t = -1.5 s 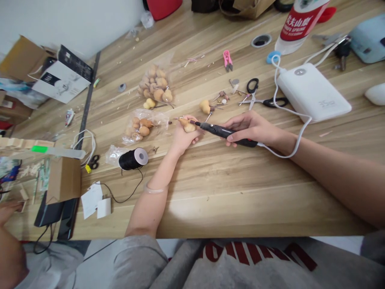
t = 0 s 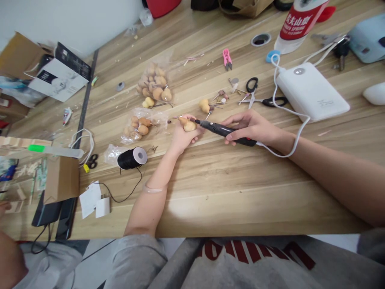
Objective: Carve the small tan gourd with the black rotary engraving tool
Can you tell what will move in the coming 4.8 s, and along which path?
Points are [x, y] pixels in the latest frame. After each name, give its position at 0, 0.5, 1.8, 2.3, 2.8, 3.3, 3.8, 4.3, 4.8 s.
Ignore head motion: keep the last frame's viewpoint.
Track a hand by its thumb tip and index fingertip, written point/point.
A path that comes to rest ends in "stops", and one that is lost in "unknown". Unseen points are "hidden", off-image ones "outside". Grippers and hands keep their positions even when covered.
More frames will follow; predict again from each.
black rotary engraving tool: [226, 132] [226, 134] [227, 132] [226, 135] [227, 132] [232, 116] [226, 133] stops
left hand: [204, 130]/[195, 122] [204, 131]/[196, 122] [204, 131]/[196, 122] [202, 131]/[196, 122] [208, 128]/[196, 123] [192, 108]/[196, 124] [178, 104]/[193, 119] [183, 103]/[193, 118] [184, 104]/[195, 117]
right hand: [225, 142]/[220, 132] [225, 145]/[220, 134] [225, 142]/[221, 133] [226, 144]/[219, 135] [226, 141]/[221, 132] [231, 122]/[229, 117] [225, 142]/[219, 131] stops

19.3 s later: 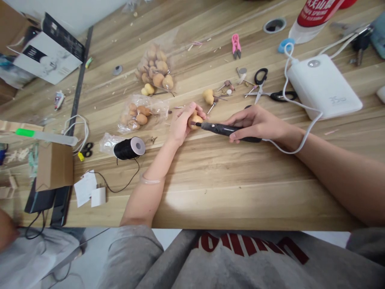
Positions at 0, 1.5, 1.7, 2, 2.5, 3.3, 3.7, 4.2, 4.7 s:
black rotary engraving tool: [230, 132] [230, 133] [230, 131] [231, 130] [230, 129] [230, 131] [230, 131] [234, 127] [236, 113]
left hand: [195, 101]/[201, 111] [196, 101]/[202, 113] [196, 101]/[202, 114] [196, 102]/[202, 114] [196, 102]/[203, 114] [196, 101]/[202, 115] [196, 101]/[202, 115] [193, 98]/[199, 112] [193, 100]/[193, 105]
right hand: [229, 140]/[221, 131] [230, 142]/[221, 133] [230, 141]/[220, 132] [230, 139]/[222, 130] [230, 139]/[223, 131] [229, 140]/[222, 132] [230, 140]/[223, 131] [237, 133]/[228, 126] [237, 117]/[232, 114]

